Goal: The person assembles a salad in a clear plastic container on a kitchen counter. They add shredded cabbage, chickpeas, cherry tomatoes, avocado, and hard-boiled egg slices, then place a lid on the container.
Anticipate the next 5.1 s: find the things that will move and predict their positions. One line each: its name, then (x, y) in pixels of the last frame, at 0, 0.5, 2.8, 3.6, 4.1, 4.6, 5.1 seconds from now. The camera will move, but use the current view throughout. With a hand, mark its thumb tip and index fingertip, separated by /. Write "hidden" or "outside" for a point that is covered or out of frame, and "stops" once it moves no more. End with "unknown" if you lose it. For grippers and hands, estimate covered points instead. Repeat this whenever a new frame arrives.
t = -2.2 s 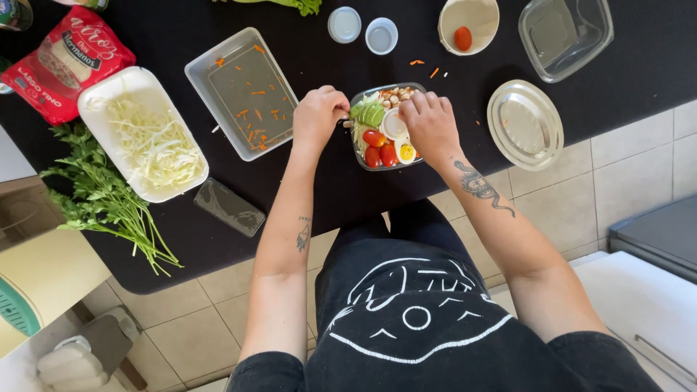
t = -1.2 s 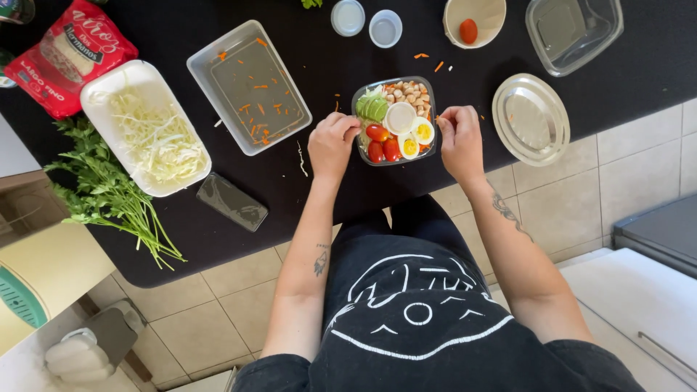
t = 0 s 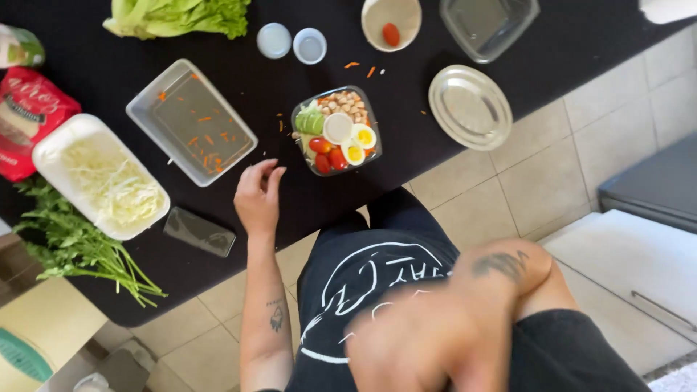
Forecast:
clear square lid with round sticker: hidden hidden outside (321, 168) (328, 140) (335, 135) (334, 136)
left hand: (284, 170)/(278, 172) (328, 276)/(334, 280) (331, 243)/(340, 249) (231, 189)/(235, 169) (302, 170)/(285, 150) (306, 164)/(297, 154) (319, 175)/(300, 157)
right hand: (395, 282)/(390, 300) (487, 165)/(478, 168) outside (410, 127)/(413, 119) (369, 148)/(374, 145) (373, 140)/(377, 144) (375, 143)/(379, 147)

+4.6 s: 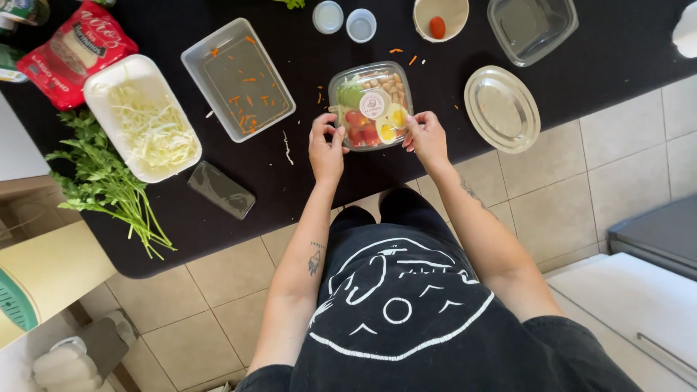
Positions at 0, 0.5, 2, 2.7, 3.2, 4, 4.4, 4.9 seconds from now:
left hand: (339, 129)/(333, 117) (350, 141)/(335, 120) (345, 136)/(341, 133) (345, 132)/(338, 128) (342, 129)/(342, 124) (339, 112)/(331, 98) (333, 113)/(330, 100) (340, 125)/(327, 114)

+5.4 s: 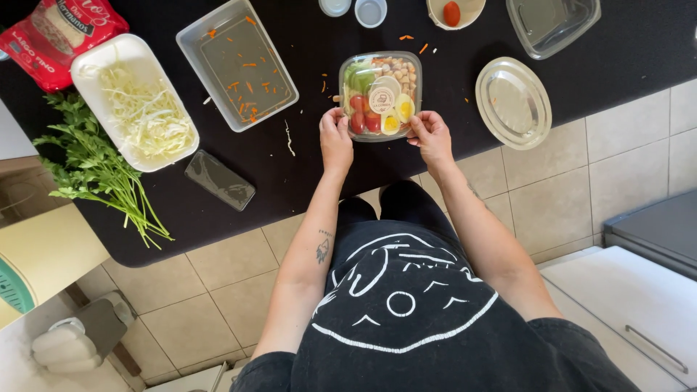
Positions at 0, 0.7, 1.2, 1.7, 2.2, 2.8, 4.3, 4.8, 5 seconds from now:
clear plastic salad container: (380, 99) (380, 98) (381, 98) (378, 96) (379, 84) (387, 82) (382, 86) stops
clear square lid with round sticker: (380, 97) (380, 96) (381, 96) (378, 94) (380, 84) (385, 83) (382, 86) stops
left hand: (343, 117)/(339, 111) (340, 117)/(338, 112) (341, 115)/(339, 109) (341, 112)/(338, 100) (338, 91)/(338, 80) (342, 48)/(345, 56) (346, 52)/(349, 55) (345, 63)/(348, 59) (343, 66)/(343, 58)
right hand: (413, 116)/(414, 118) (413, 115)/(415, 117) (413, 112)/(419, 106) (409, 60)/(408, 62) (409, 45)/(409, 47) (408, 44)/(408, 46) (406, 45)/(407, 49) (406, 46)/(406, 45) (408, 52)/(410, 54)

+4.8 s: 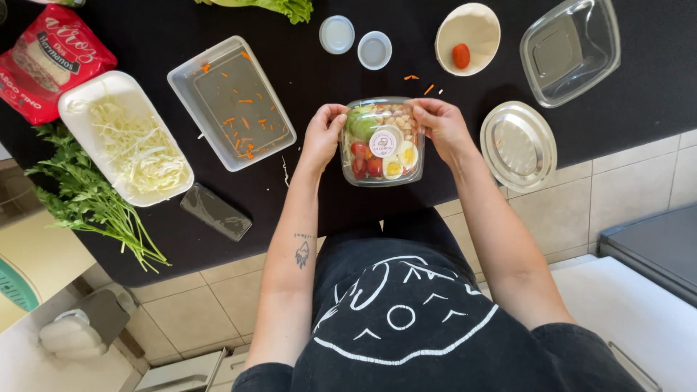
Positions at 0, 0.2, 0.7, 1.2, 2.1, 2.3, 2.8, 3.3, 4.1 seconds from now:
clear plastic salad container: (382, 143) (382, 145) (382, 150) (382, 159) (376, 179) (376, 179) (376, 179) (381, 160) (380, 148)
clear square lid with round sticker: (382, 142) (382, 143) (382, 149) (382, 158) (377, 178) (377, 178) (377, 178) (382, 154) (302, 191)
left hand: (344, 115)/(346, 110) (342, 118)/(342, 110) (346, 139)/(351, 123) (346, 149)/(351, 132) (229, 289)/(247, 231) outside (317, 210)/(299, 147) (353, 202)/(337, 177) (270, 223)/(248, 222)
right hand: (408, 107)/(408, 103) (410, 110)/(412, 109) (413, 124)/(418, 125) (415, 141)/(416, 143) (655, 221)/(649, 379) outside (493, 166)/(506, 140) (415, 191)/(427, 168) (380, 241)/(376, 233)

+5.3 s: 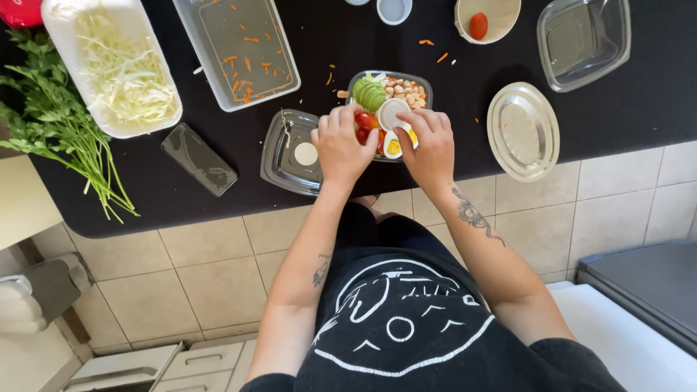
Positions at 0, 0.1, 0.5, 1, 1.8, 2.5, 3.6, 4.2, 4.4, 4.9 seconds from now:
red cherry tomato: (366, 121) (365, 120) (308, 156) stops
red cherry tomato: (362, 135) (362, 135) (362, 135) (358, 140) (357, 180) (365, 171) stops
red cherry tomato: (377, 143) (377, 143) (377, 143) (372, 145) (456, 133) (536, 122) (527, 124) stops
left hand: (377, 135)/(358, 109) (375, 135)/(355, 108) (320, 166)/(296, 146) (362, 160)/(349, 139) (360, 194)/(349, 178) (374, 132)/(374, 123) (373, 129)/(370, 126) (370, 129)/(371, 129) (369, 129)/(373, 125) (371, 135)/(376, 127)
right hand: (396, 128)/(398, 116) (390, 136)/(394, 125) (376, 152)/(376, 133) (377, 151)/(370, 138) (377, 152)/(371, 146) (472, 126)/(501, 112) (421, 140)/(428, 116) (420, 141)/(428, 118) (420, 141)/(427, 117) (435, 140)/(440, 118)

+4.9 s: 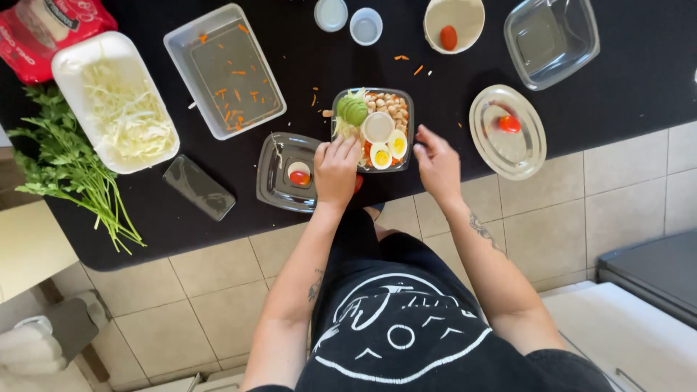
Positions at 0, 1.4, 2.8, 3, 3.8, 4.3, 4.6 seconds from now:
left hand: (355, 148)/(359, 140) (346, 123)/(342, 104) (335, 107)/(342, 68) (334, 109)/(344, 70) (342, 161)/(317, 116) (348, 148)/(332, 112) (340, 151)/(319, 131)
right hand: (417, 147)/(420, 125) (355, 131)/(361, 112) (369, 105)/(359, 89) (376, 101)/(362, 86) (413, 143)/(413, 104) (400, 158)/(401, 139) (369, 175)/(365, 166)

